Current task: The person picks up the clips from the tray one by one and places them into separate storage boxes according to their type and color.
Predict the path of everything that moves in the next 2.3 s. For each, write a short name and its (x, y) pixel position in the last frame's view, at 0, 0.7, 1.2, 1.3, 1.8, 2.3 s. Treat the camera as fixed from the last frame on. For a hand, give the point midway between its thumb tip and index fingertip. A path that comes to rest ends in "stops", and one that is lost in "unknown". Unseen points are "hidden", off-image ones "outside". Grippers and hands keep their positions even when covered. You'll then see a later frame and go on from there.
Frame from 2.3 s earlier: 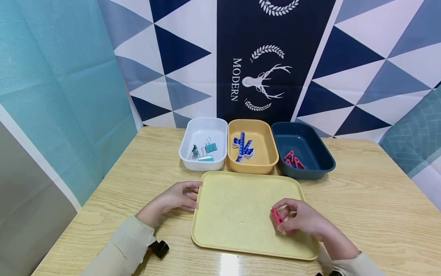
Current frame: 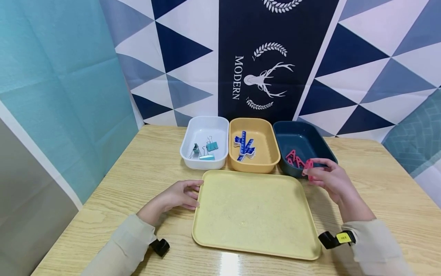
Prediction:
red plastic clothespin: (309, 169) (316, 160) (320, 154) (320, 153) (309, 158) (309, 158)
right hand: (314, 166) (322, 155) (324, 149) (324, 150) (328, 147) (333, 149)

